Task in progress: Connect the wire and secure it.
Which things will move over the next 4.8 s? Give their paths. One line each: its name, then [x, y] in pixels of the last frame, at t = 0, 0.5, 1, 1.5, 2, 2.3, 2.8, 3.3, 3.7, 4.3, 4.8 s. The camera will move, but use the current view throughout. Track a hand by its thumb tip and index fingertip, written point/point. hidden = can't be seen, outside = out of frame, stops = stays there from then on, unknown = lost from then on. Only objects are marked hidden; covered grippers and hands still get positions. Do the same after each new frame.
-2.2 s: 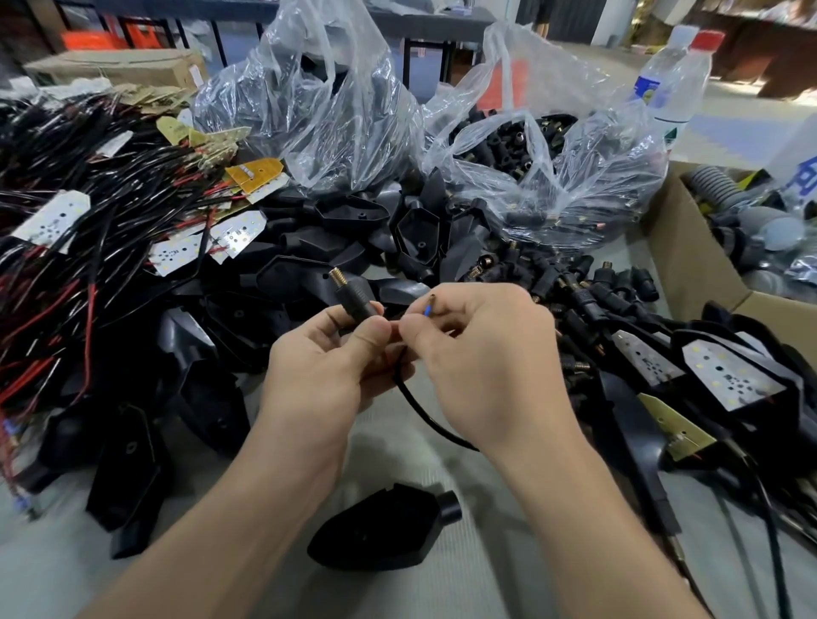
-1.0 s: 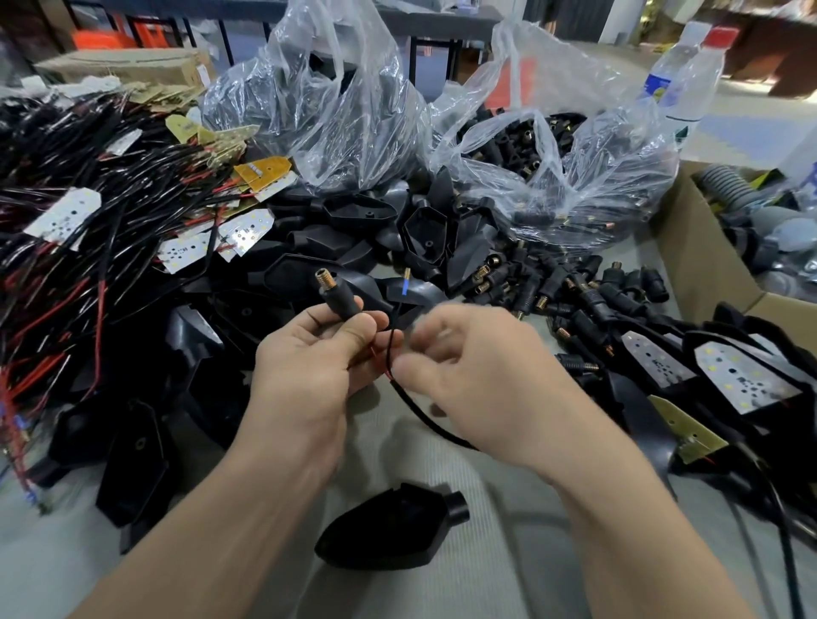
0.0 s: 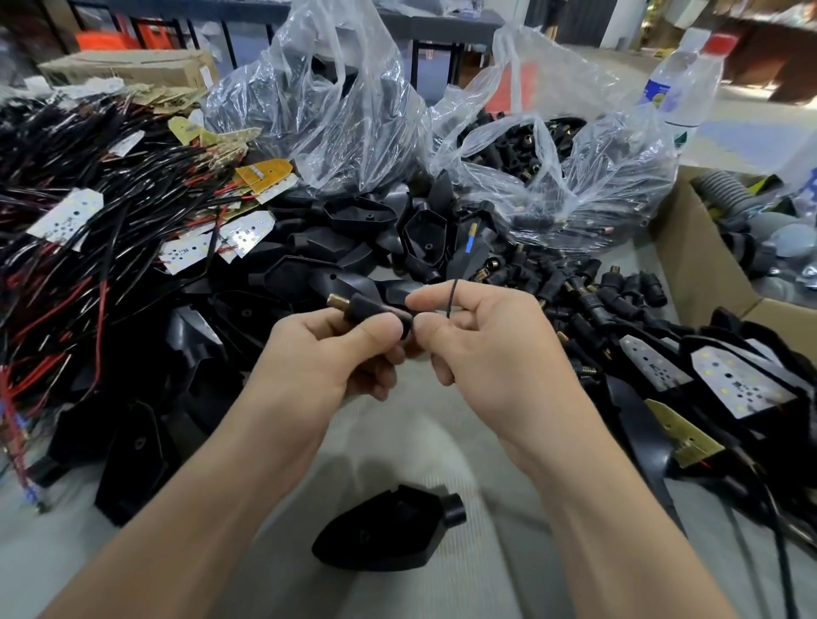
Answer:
black rubber stem with brass thread: [371, 311] [380, 313] [377, 316] [360, 313] [368, 318] [369, 323] [368, 323] [367, 318] [354, 311] stops
LED board with black cable and red lead: [451, 304] [445, 304] [445, 298] [448, 380] [437, 374] [426, 366] [407, 339] [447, 419] [440, 408] [438, 415] [442, 408]
left hand: [411, 328]/[414, 327] [421, 331]/[418, 333] [343, 286]/[394, 281] [315, 284]/[383, 298] [322, 287]/[389, 301] [321, 290]/[389, 308] [320, 279]/[386, 303] [322, 286]/[390, 306] [312, 281]/[380, 300] stops
right hand: [415, 323]/[405, 314] [439, 339]/[440, 305] [408, 330]/[416, 327] [439, 287]/[412, 272] [456, 322]/[443, 325] [457, 352]/[426, 353] [421, 340]/[404, 373] [406, 307]/[421, 333] [418, 298]/[410, 334] [412, 324]/[401, 335] [411, 332]/[391, 357]

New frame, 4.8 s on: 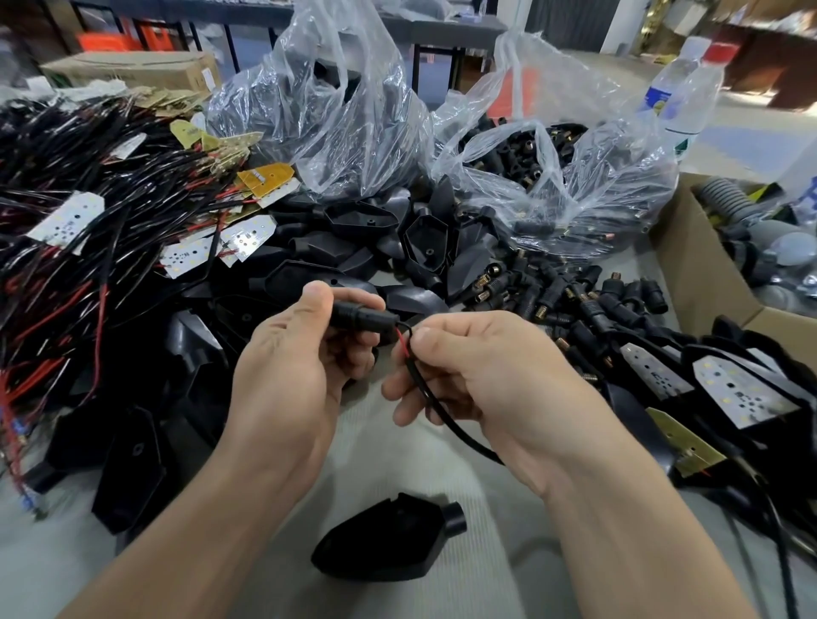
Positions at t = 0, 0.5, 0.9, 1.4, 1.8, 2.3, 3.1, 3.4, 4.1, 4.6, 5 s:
black rubber stem with brass thread: [361, 318] [361, 326] [371, 334] [360, 321] [374, 319] [401, 317] [373, 330] [365, 333] [362, 318] [371, 333] [417, 333]
LED board with black cable and red lead: [444, 416] [401, 346] [440, 447] [436, 428] [447, 420] [485, 410] [333, 311] [316, 301] [275, 297] [321, 323] [324, 315]
left hand: [314, 281]/[383, 305] [314, 280]/[381, 317] [324, 286]/[387, 322] [314, 278]/[378, 307] [335, 273]/[389, 310] [369, 285]/[415, 302] [311, 278]/[348, 297] [288, 275]/[328, 290] [323, 288]/[292, 293] [326, 290]/[327, 287] [176, 244]/[157, 235]
right hand: [413, 339]/[393, 364] [423, 341]/[428, 367] [410, 351]/[426, 378] [393, 341]/[387, 362] [410, 344]/[395, 355] [420, 325]/[424, 329] [391, 346]/[387, 363] [381, 365]/[387, 359] [392, 348]/[401, 366] [387, 349]/[383, 357] [434, 348]/[427, 339]

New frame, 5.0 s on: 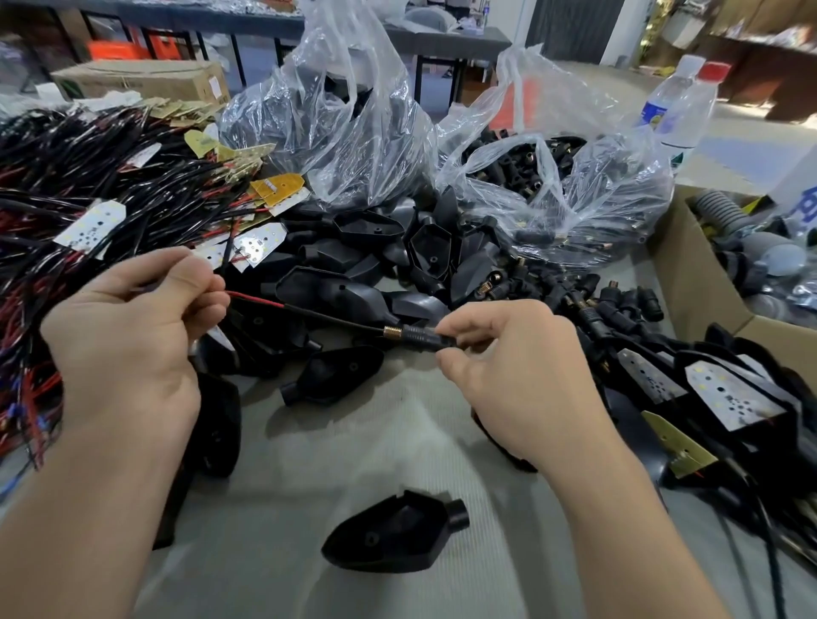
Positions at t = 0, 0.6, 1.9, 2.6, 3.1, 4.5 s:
black rubber stem with brass thread: [421, 337] [383, 352] [399, 353] [393, 344] [412, 375] [414, 353]
LED board with black cable and red lead: [332, 319] [428, 341] [361, 367] [349, 354] [364, 378] [485, 353]
black plastic turn-signal housing: [507, 449] [470, 351] [469, 350] [482, 344] [485, 371] [490, 352]
left hand: [194, 250]/[178, 242] [408, 365]/[403, 332] [401, 374]/[422, 336] [398, 360]/[396, 315] [412, 395]/[417, 365] [393, 352]/[385, 358]
right hand: [438, 352]/[431, 343] [447, 370]/[429, 310] [484, 344]/[430, 333] [479, 344]/[453, 324] [489, 358]/[449, 361] [487, 344]/[469, 323]

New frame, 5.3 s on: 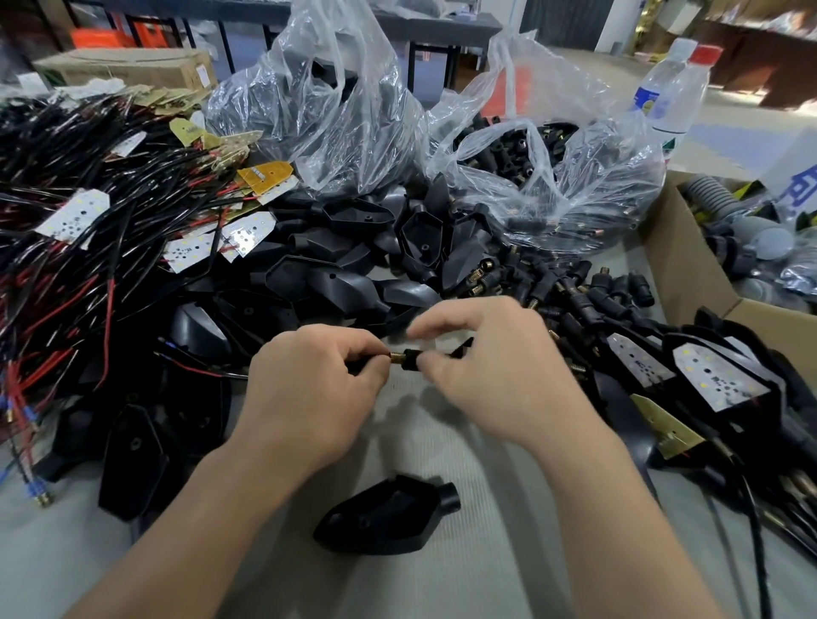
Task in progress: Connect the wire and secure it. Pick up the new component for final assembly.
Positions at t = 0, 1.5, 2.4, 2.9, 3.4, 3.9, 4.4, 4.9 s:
black rubber stem with brass thread: [410, 360] [414, 339] [694, 145] [717, 346] hidden hidden hidden hidden
LED board with black cable and red lead: [377, 360] [369, 347] [635, 290] [778, 403] hidden hidden hidden hidden
black plastic turn-signal housing: [465, 348] [465, 333] [713, 102] [650, 298] hidden hidden hidden hidden
black plastic turn-signal housing: hidden hidden hidden [408, 296] [408, 296] [408, 296] [391, 289] [411, 313]
left hand: [390, 353]/[395, 351] [404, 350]/[410, 324] [589, 386]/[624, 349] outside [647, 445]/[625, 442] [381, 337]/[365, 278] [346, 319]/[360, 279] [418, 346]/[420, 260]
right hand: [421, 351]/[404, 338] [490, 361]/[450, 322] [706, 106]/[698, 128] [680, 306]/[683, 313] [609, 324]/[570, 313] [465, 325]/[486, 251] [427, 302]/[413, 271] [418, 283]/[421, 238]

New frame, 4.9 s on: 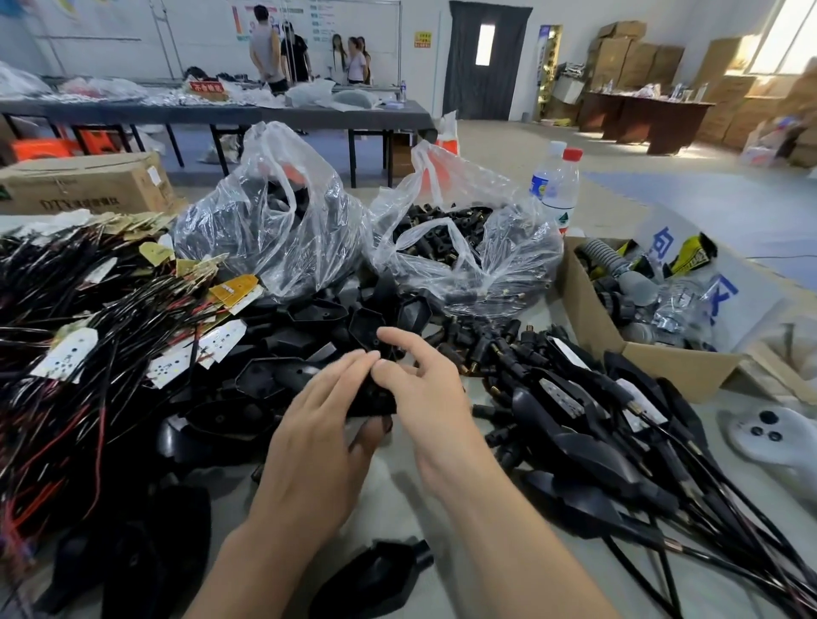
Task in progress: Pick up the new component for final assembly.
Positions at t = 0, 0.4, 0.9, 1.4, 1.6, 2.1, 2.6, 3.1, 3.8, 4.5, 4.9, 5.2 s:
black plastic turn-signal housing: [371, 393] [312, 365] [153, 368] [116, 370] [109, 372] [285, 380] [322, 415] [270, 401] [360, 431] [365, 430] [365, 424] [363, 418]
yellow-backed LED board with black cable: hidden hidden [201, 342] [195, 333] [217, 295] [400, 306] [377, 366] [371, 447] [454, 342] [440, 347] [392, 391] [403, 386]
left hand: [382, 419]/[374, 348] [326, 373]/[328, 362] [134, 355]/[175, 344] [86, 365]/[123, 351] [81, 363]/[116, 352] [273, 356]/[311, 343] [335, 377]/[359, 373] [296, 378]/[291, 379] [346, 370]/[395, 419] [359, 379]/[396, 414] [352, 375]/[388, 419] [340, 378]/[389, 392]
right hand: [374, 367]/[372, 331] [370, 379]/[365, 361] [220, 341]/[224, 362] [205, 293]/[220, 305] [229, 248]/[228, 263] [315, 223]/[318, 258] [373, 368]/[392, 453] [432, 505]/[427, 513] [433, 367]/[422, 371] [426, 377]/[412, 385] [373, 449]/[376, 447] [377, 430]/[368, 456]

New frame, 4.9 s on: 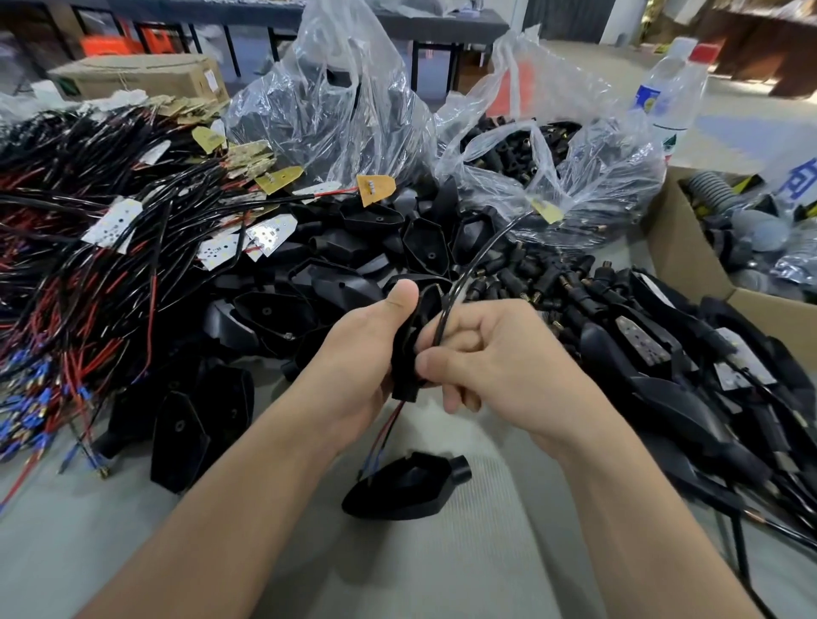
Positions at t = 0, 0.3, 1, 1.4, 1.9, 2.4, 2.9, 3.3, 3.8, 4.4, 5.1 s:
black plastic turn-signal housing: [414, 338] [412, 330] [350, 301] [331, 280] [365, 300] [396, 281] [385, 305] [380, 296] [383, 297] [389, 316] [398, 323]
yellow-backed LED board with black cable: [449, 304] [463, 299] [395, 360] [386, 371] [400, 336] [400, 313] [393, 308] [398, 314] [398, 309] [399, 316] [407, 324]
empty black plastic housing: [403, 486] [406, 488] [411, 519] stops
left hand: [405, 283]/[437, 338] [391, 286]/[444, 306] [316, 273]/[353, 270] [304, 250]/[343, 247] [329, 265]/[370, 270] [392, 274]/[412, 280] [351, 268]/[397, 283] [379, 295]/[394, 273] [379, 282]/[392, 273] [395, 329]/[406, 292] [406, 323]/[398, 307]
right hand: [421, 363]/[426, 360] [429, 343]/[416, 367] [434, 410]/[400, 391] [464, 394]/[431, 347] [403, 353]/[398, 380] [423, 350]/[421, 354] [424, 358]/[436, 354] [430, 343]/[431, 343] [428, 347]/[436, 339] [423, 340]/[423, 346] [448, 343]/[446, 372]

